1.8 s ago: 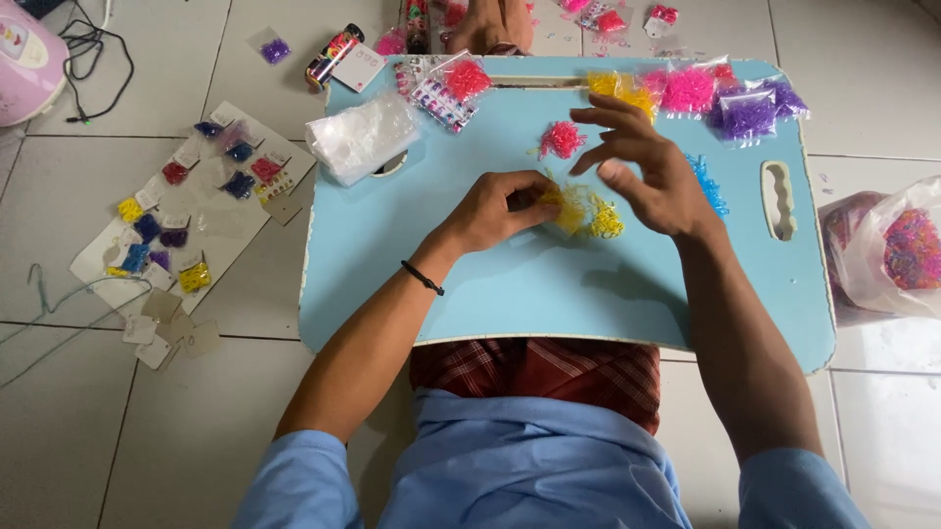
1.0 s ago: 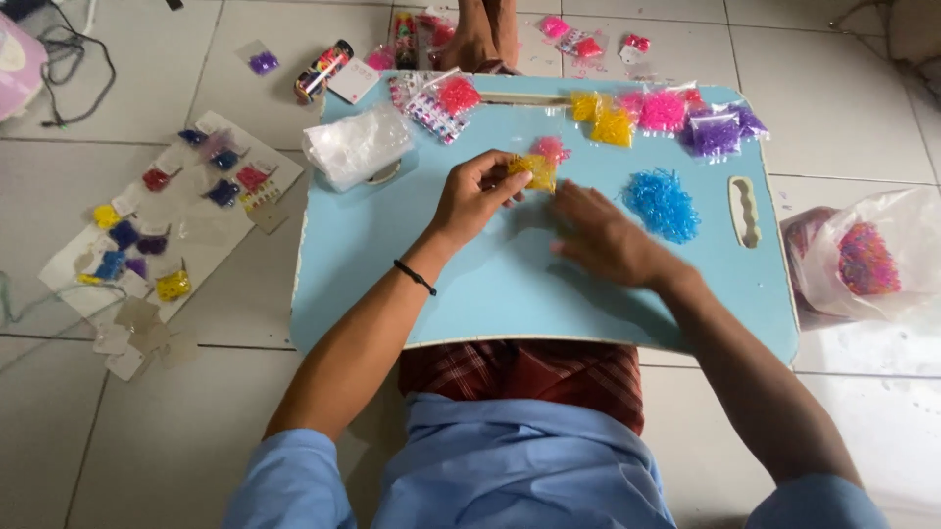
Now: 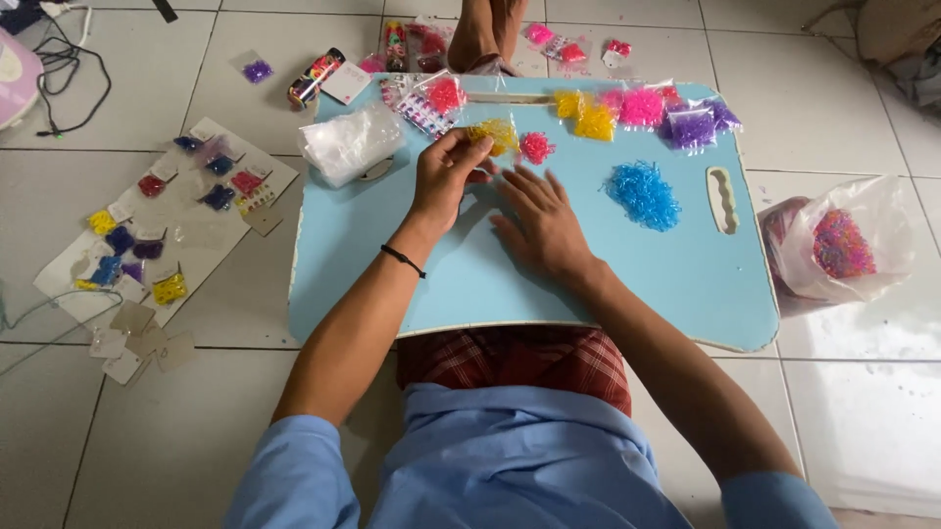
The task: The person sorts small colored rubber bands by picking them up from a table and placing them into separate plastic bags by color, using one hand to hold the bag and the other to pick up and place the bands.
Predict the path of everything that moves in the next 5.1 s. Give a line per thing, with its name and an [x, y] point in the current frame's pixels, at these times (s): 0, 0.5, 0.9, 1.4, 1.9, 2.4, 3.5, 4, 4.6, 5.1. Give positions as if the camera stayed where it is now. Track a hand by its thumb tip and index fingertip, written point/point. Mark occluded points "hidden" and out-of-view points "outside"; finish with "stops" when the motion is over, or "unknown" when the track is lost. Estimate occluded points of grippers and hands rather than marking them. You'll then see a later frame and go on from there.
small clear bag of yellow rubber bands: [493, 135] [500, 135] [504, 138] [513, 145] [520, 150] [524, 157] [529, 162] [532, 170] [542, 181] [544, 190]
left hand: [491, 141]/[488, 139] [495, 142]/[492, 140] [498, 145]/[494, 144] [509, 149]/[504, 149] [515, 155]/[513, 151] [522, 161]/[518, 156] [524, 168]/[522, 162] [528, 176]/[525, 166] [535, 187]/[534, 177] [537, 198]/[535, 187]
right hand: [487, 220]/[493, 179] [528, 241]/[531, 227] [511, 232]/[505, 209] [532, 258]/[524, 211] [554, 242]/[536, 238] [554, 219]/[539, 209] [566, 204]/[564, 194] [569, 206]/[568, 199] [614, 146]/[614, 143] [573, 141]/[576, 156]

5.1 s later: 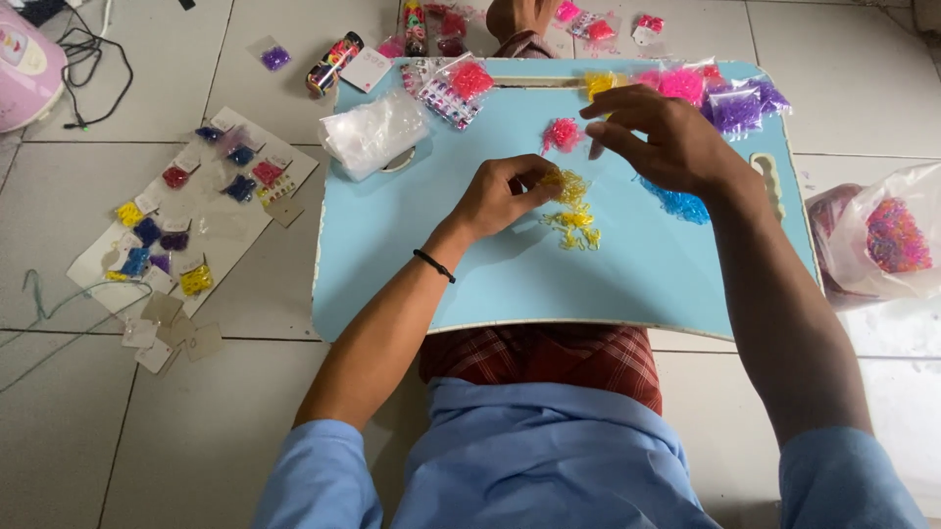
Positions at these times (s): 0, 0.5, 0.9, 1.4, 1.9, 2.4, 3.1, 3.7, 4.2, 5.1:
small clear bag of yellow rubber bands: [566, 187] [568, 194] [561, 178] [565, 170] [566, 175] [579, 172] [566, 168] [559, 153] stops
left hand: [558, 195]/[556, 183] [557, 199]/[557, 184] [555, 190]/[546, 177] [555, 181]/[550, 175] [552, 177]/[545, 166] [520, 141]/[536, 131] [551, 171]/[556, 171] [543, 165]/[546, 164] [542, 166]/[542, 176] [545, 167]/[544, 177]
right hand: [597, 135]/[600, 150] [567, 170]/[580, 184] [588, 158]/[587, 145] [575, 191]/[577, 185] [577, 191]/[579, 188] [591, 187]/[592, 183] [581, 186]/[588, 175] [591, 211]/[590, 207] [603, 185]/[599, 182] [596, 199]/[592, 191]

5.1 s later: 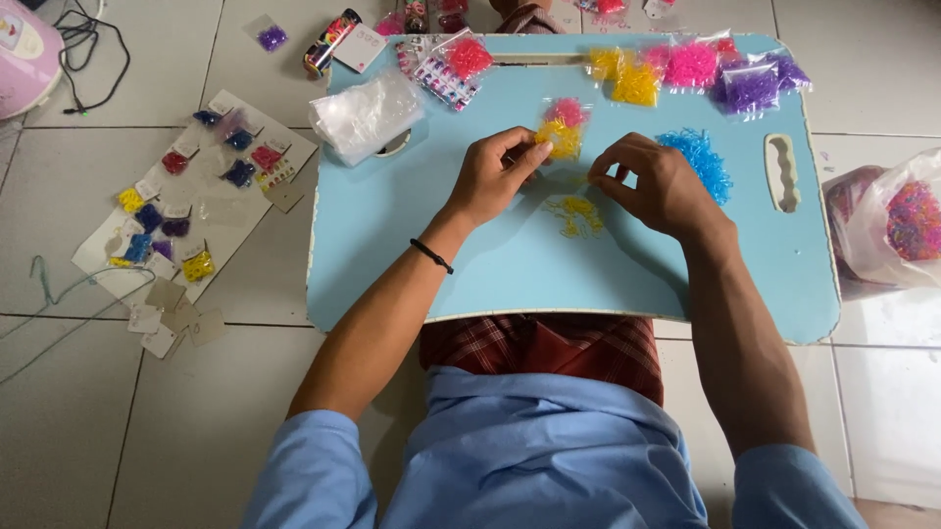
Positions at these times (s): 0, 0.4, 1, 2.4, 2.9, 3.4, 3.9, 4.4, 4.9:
small clear bag of yellow rubber bands: [559, 140] [560, 142] [572, 165] [569, 172] [566, 145] stops
left hand: [546, 148]/[545, 159] [547, 151]/[547, 162] [559, 177]/[557, 172] [557, 176]/[557, 182] [555, 156]/[552, 162] [551, 166]/[547, 160] [553, 158]/[552, 153] stops
right hand: [599, 180]/[595, 172] [602, 168]/[599, 160] [612, 117]/[610, 106] [587, 129]/[584, 138] [574, 163]/[578, 155] [577, 172]/[578, 163] [580, 158]/[581, 152] [575, 169]/[575, 162] [572, 169]/[574, 156]

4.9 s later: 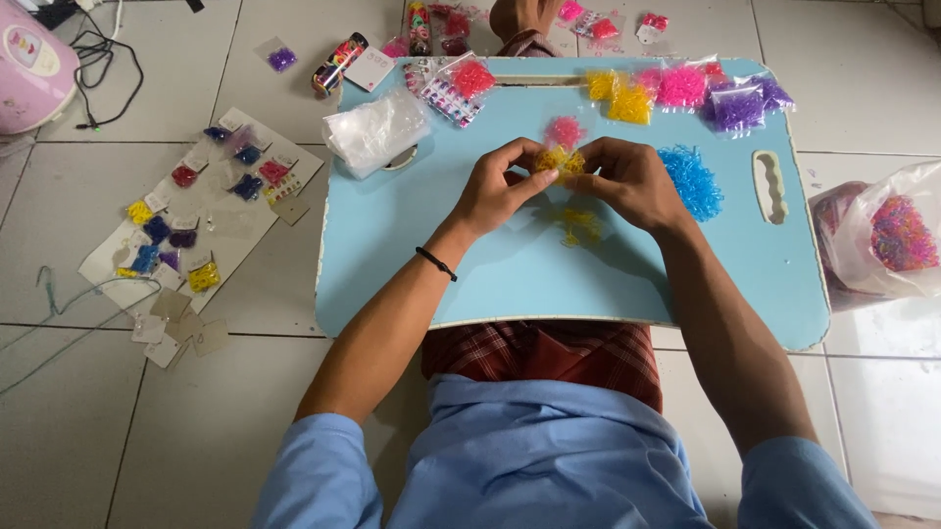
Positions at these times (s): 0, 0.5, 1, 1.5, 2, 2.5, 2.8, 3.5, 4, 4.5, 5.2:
small clear bag of yellow rubber bands: [560, 162] [559, 160] [564, 159] [562, 161] [561, 161] [558, 157] [560, 164] [556, 157] [552, 153] [557, 159] [572, 183]
left hand: [554, 173]/[552, 163] [555, 177]/[550, 147] [549, 172]/[546, 149] [548, 173]/[546, 167] [547, 172]/[545, 166] [554, 175]/[546, 167] [554, 174]/[550, 165] [547, 164]/[539, 157] [546, 161]/[539, 155] [550, 166]/[542, 157] [563, 194]/[560, 183]
right hand: [570, 184]/[572, 172] [574, 181]/[575, 174] [573, 178]/[575, 176] [571, 177]/[574, 172] [576, 181]/[576, 175] [574, 186]/[574, 177] [576, 184]/[573, 175] [588, 183]/[585, 168] [585, 211]/[587, 205] [596, 188]/[595, 179] [603, 112]/[604, 122]

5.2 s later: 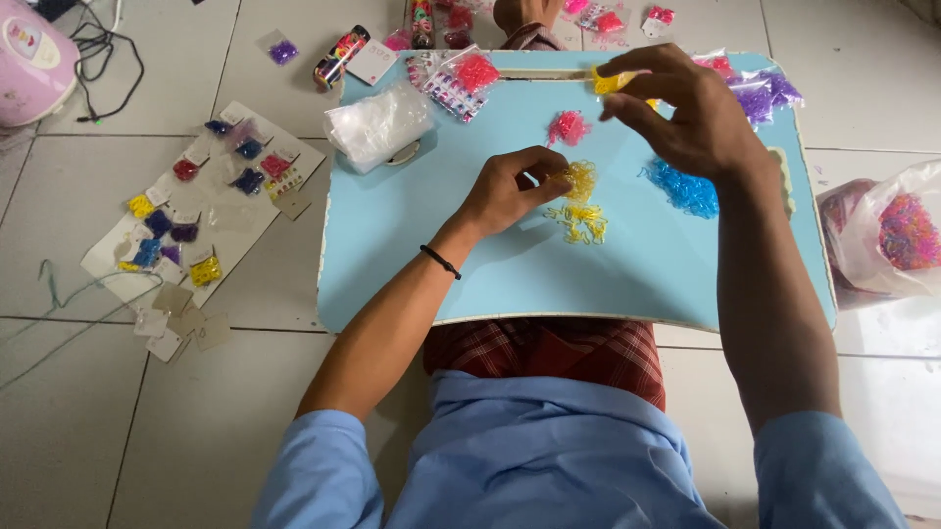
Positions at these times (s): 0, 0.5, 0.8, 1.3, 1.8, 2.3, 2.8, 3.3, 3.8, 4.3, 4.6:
small clear bag of yellow rubber bands: [578, 179] [575, 186] [580, 189] [577, 188] [561, 162] [558, 158] [559, 160] [559, 162] [568, 177] [574, 188] [574, 188]
left hand: [568, 190]/[566, 179] [569, 195]/[569, 179] [569, 196]/[568, 180] [568, 196]/[568, 177] [555, 165]/[553, 148] [555, 163]/[549, 146] [556, 163]/[550, 148] [555, 164]/[551, 148] [562, 185]/[563, 167] [570, 196]/[568, 179] [569, 195]/[569, 179]
right hand: [611, 107]/[611, 117] [591, 134]/[574, 124] [591, 143]/[576, 127] [599, 135]/[590, 150] [611, 171]/[598, 154] [583, 215]/[584, 208] [593, 201]/[588, 187] [604, 195]/[592, 185] [628, 129]/[633, 123] [606, 135]/[622, 122] [606, 134]/[611, 122]

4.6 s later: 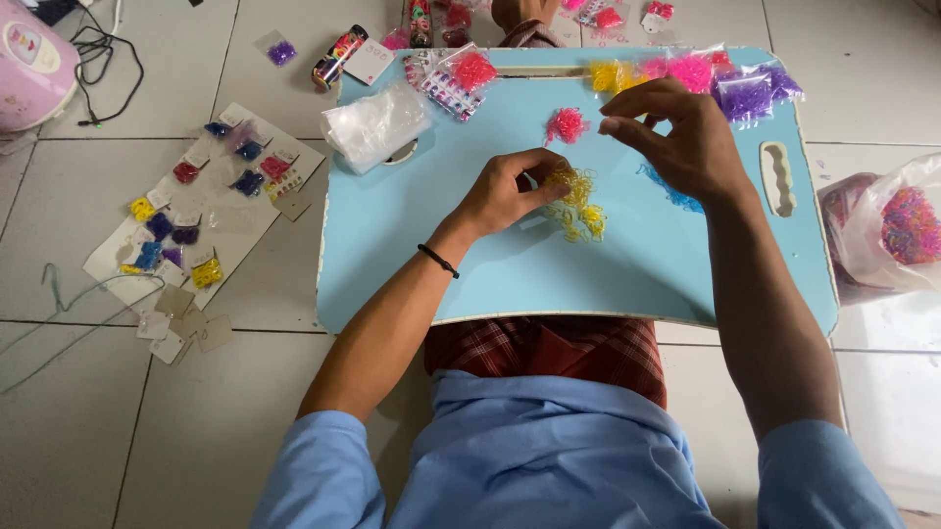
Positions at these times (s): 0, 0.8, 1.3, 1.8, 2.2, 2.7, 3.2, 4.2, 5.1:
small clear bag of yellow rubber bands: [572, 187] [570, 193] [572, 194] [571, 194] [566, 177] [565, 171] [566, 163] [560, 155] [555, 152]
left hand: [568, 194]/[567, 177] [564, 189]/[568, 171] [566, 193]/[568, 172] [566, 191]/[568, 172] [560, 178]/[560, 163] [559, 172]/[554, 152] [555, 166]/[550, 162] [552, 160]/[544, 155] [548, 156]/[539, 151]
right hand: [604, 132]/[609, 119] [589, 156]/[590, 168] [589, 146]/[589, 161] [582, 157]/[586, 167] [621, 128]/[610, 138] [586, 160]/[580, 174] [585, 176]/[583, 171] [580, 202]/[581, 189] [574, 217]/[563, 204]

